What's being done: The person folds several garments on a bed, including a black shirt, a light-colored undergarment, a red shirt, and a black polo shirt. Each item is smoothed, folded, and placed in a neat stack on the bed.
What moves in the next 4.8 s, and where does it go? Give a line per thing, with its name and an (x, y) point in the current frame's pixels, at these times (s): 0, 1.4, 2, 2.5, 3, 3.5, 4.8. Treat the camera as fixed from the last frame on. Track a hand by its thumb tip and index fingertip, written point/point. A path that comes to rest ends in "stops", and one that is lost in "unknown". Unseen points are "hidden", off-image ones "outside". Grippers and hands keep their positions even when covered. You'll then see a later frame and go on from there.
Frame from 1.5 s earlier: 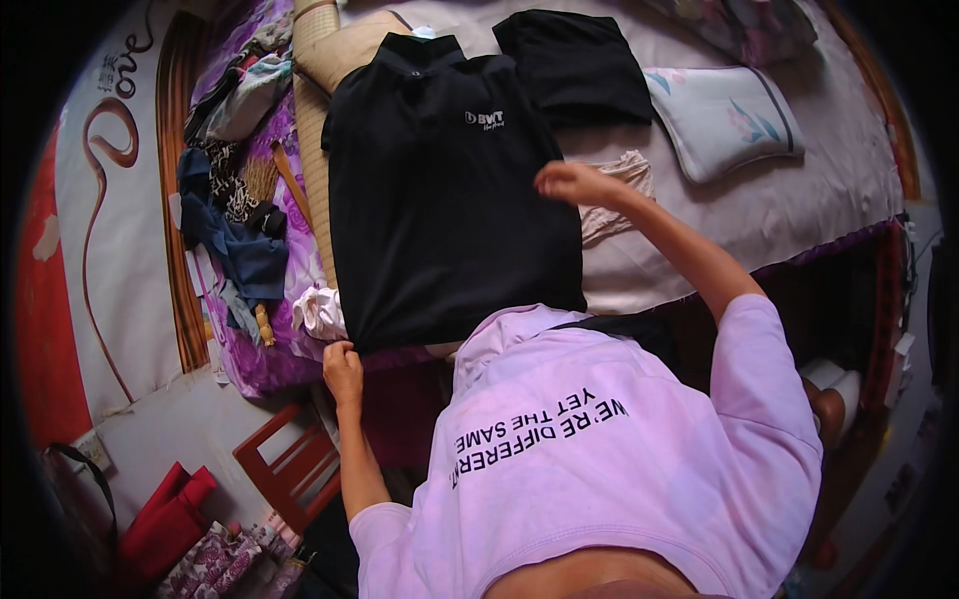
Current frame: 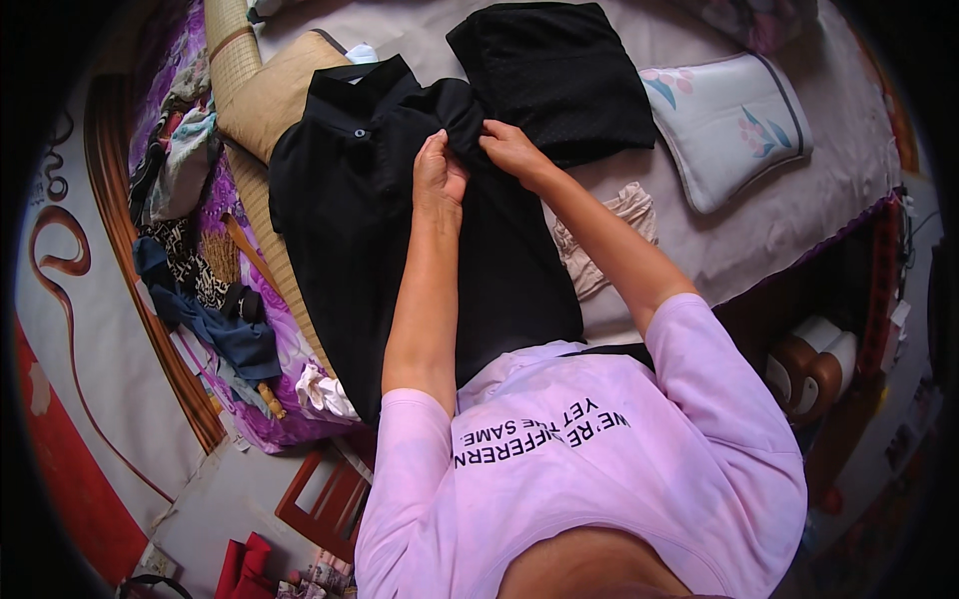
left hand: (440, 130)/(448, 124) (438, 126)/(445, 120) (443, 126)/(446, 123) (446, 123)/(449, 120) (472, 118)/(475, 123) (490, 142)/(487, 142) (459, 95)/(472, 100)
right hand: (476, 136)/(468, 126) (532, 74)/(531, 69) (481, 132)/(477, 126) (513, 116)/(510, 86) (526, 178)/(509, 154) (519, 147)/(511, 143) (496, 102)/(487, 95)

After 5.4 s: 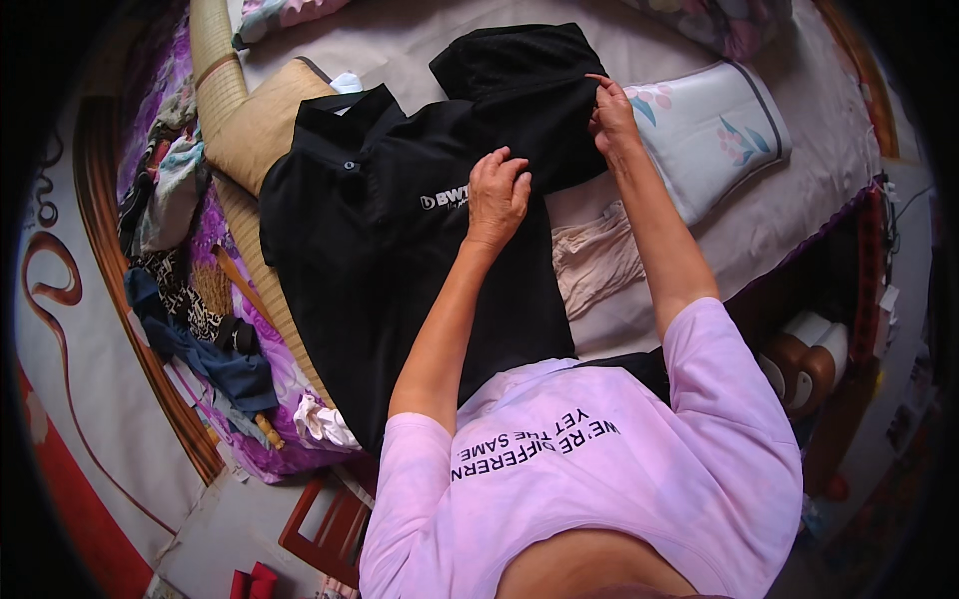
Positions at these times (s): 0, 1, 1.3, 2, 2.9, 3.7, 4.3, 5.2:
black polo shirt with white logo: (412, 262) (426, 252) (431, 252) (428, 254) (427, 254) (395, 272) (395, 270) (385, 290)
left hand: (523, 173)/(519, 159) (457, 117)/(449, 107) (441, 108)/(432, 102) (514, 154)/(511, 137) (516, 152)/(513, 136) (473, 152)/(461, 125) (281, 241)/(281, 250) (349, 257)/(342, 247)
right hand: (588, 82)/(581, 73) (630, 121)/(628, 115) (610, 107)/(606, 101) (579, 155)/(575, 151) (551, 164)/(554, 157) (566, 165)/(564, 165) (367, 218)/(365, 219) (342, 199)/(349, 206)

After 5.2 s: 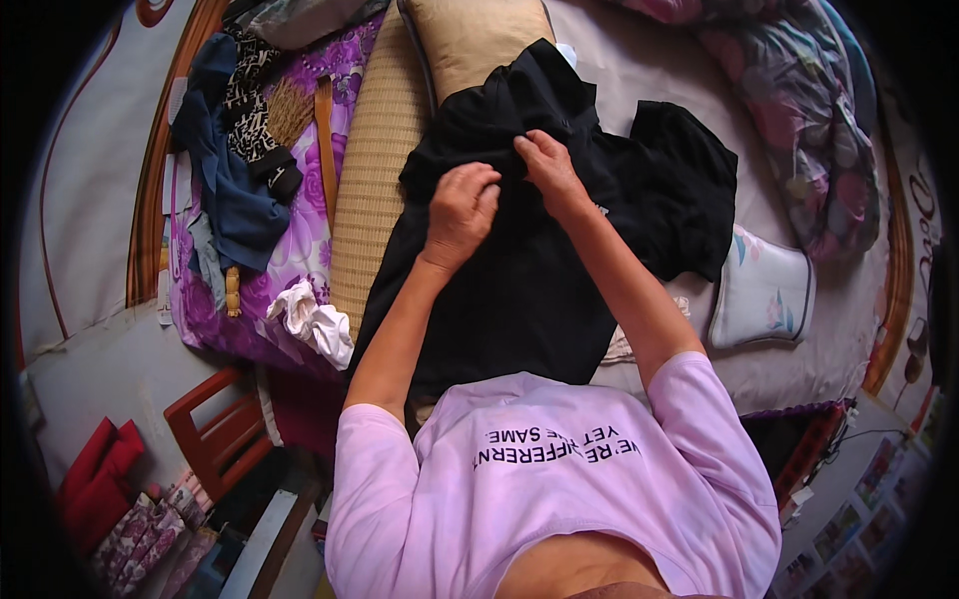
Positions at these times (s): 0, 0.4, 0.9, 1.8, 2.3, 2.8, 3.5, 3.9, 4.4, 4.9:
black polo shirt with white logo: (502, 240) (501, 238) (499, 237) (497, 233) (489, 233) (489, 230) (478, 235) (480, 235) (487, 232) (476, 229)
left hand: (492, 188)/(494, 175) (469, 173)/(467, 163) (457, 143)/(449, 142) (460, 146)/(458, 128) (356, 122)/(373, 102) (332, 121)/(362, 95) (342, 94)/(337, 77) (321, 121)/(318, 117) (350, 143)/(343, 148) (382, 148)/(373, 142)
right hand: (515, 138)/(511, 147) (524, 130)/(512, 133) (511, 129)/(498, 131) (509, 128)/(500, 132) (500, 130)/(489, 134) (499, 131)/(488, 134) (497, 133)/(484, 131) (496, 134)/(483, 131) (429, 90)/(426, 88) (376, 115)/(376, 114)

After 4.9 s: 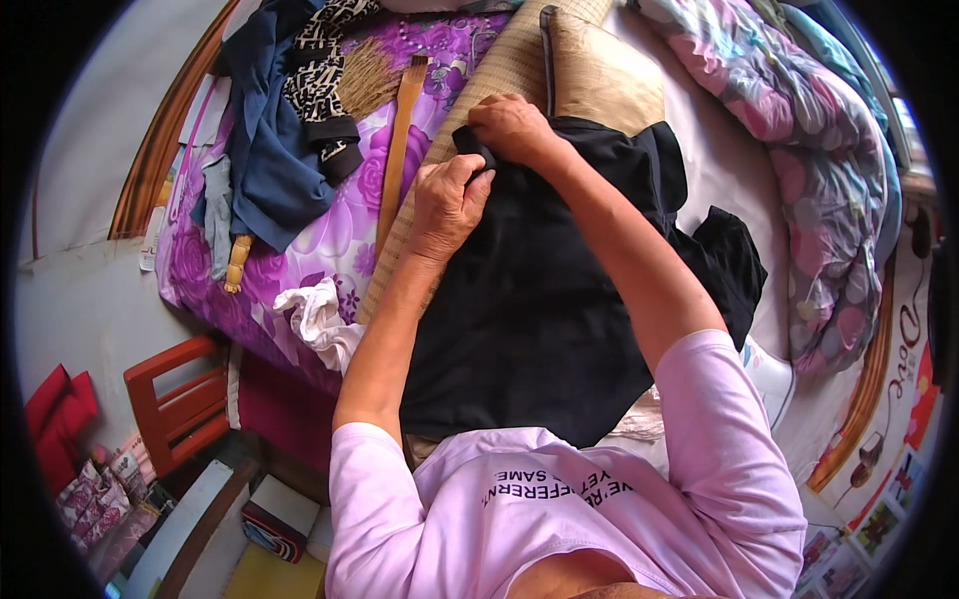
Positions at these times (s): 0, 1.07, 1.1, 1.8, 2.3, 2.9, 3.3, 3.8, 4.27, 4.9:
black polo shirt with white logo: (539, 285) (550, 289) (550, 289) (544, 277) (540, 275) (537, 279) (537, 292) (532, 301) stops
small crumpled white cloth: (319, 319) (319, 319) (319, 319) (319, 319) (319, 319) (319, 319) (319, 319) (334, 321) (337, 338) (337, 338)
left hand: (489, 173)/(483, 163) (493, 202)/(490, 191) (495, 201)/(490, 190) (413, 174)/(407, 173) (424, 173)/(410, 165) (396, 170)/(390, 162) (387, 274)/(376, 249) (332, 339)/(325, 334) (370, 382)/(351, 372) (373, 393)/(366, 383)
right hand: (476, 126)/(473, 124) (535, 123)/(522, 114) (537, 116)/(523, 106) (470, 63)/(452, 40) (532, 105)/(519, 96) (597, 154)/(589, 138) (590, 399)/(581, 387) (563, 431)/(555, 421) (560, 458)/(559, 453) (574, 436)/(576, 430)

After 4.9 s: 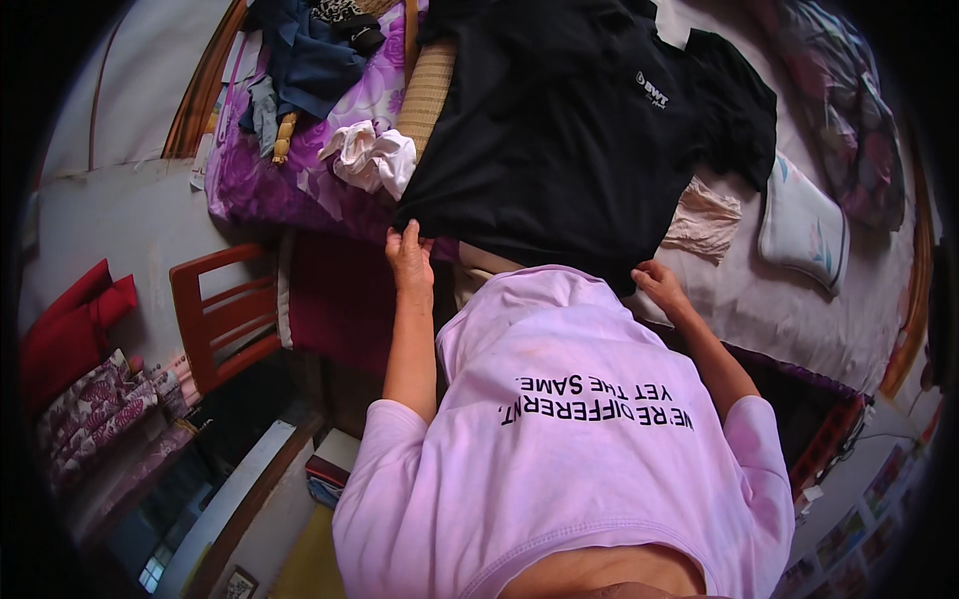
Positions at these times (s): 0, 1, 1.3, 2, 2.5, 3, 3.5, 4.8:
black polo shirt with white logo: (551, 127) (561, 124) (570, 127) (587, 125) (615, 78) (600, 82) (593, 82) (592, 71)
left hand: (414, 220)/(407, 216) (410, 220)/(405, 213) (407, 208)/(408, 211) (378, 190)/(395, 178) (393, 39)/(414, 38) (558, 16)/(553, 10) (646, 102)/(645, 88) (655, 103)/(635, 96)
right hand: (632, 271)/(635, 269) (630, 307)/(629, 299) (618, 294)/(618, 296) (683, 284)/(680, 284) (766, 167)/(752, 157) (724, 121)/(742, 112) (733, 142)/(734, 143) (709, 117)/(720, 105)

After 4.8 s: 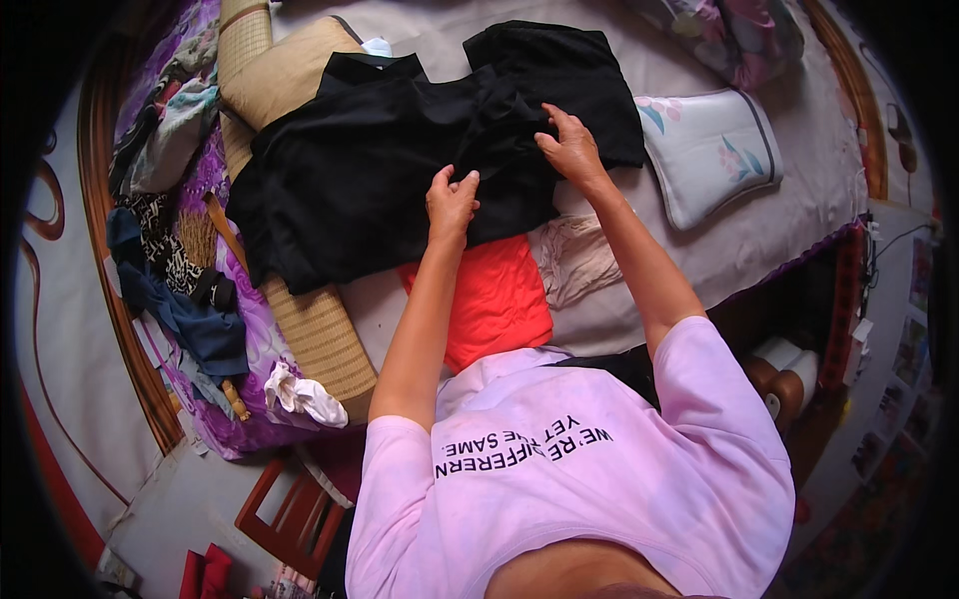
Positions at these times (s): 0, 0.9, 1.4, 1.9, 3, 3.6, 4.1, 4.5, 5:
black polo shirt with white logo: (405, 172) (400, 166) (396, 161) (401, 168) (396, 177) (366, 185) (365, 184) (366, 183) (369, 174)
left hand: (476, 172)/(457, 171) (468, 134)/(468, 126) (433, 92)/(444, 79) (464, 149)/(452, 132) (519, 207)/(520, 200) (462, 201)/(460, 188) (253, 236)/(261, 240) (254, 233)/(260, 240) (239, 191)/(231, 184)
right hand: (540, 135)/(545, 107) (547, 204)/(530, 184) (488, 213)/(468, 195) (515, 103)/(504, 90) (485, 90)/(474, 77) (473, 125)/(460, 108) (481, 121)/(467, 103) (484, 120)/(469, 103) (486, 128)/(469, 110)

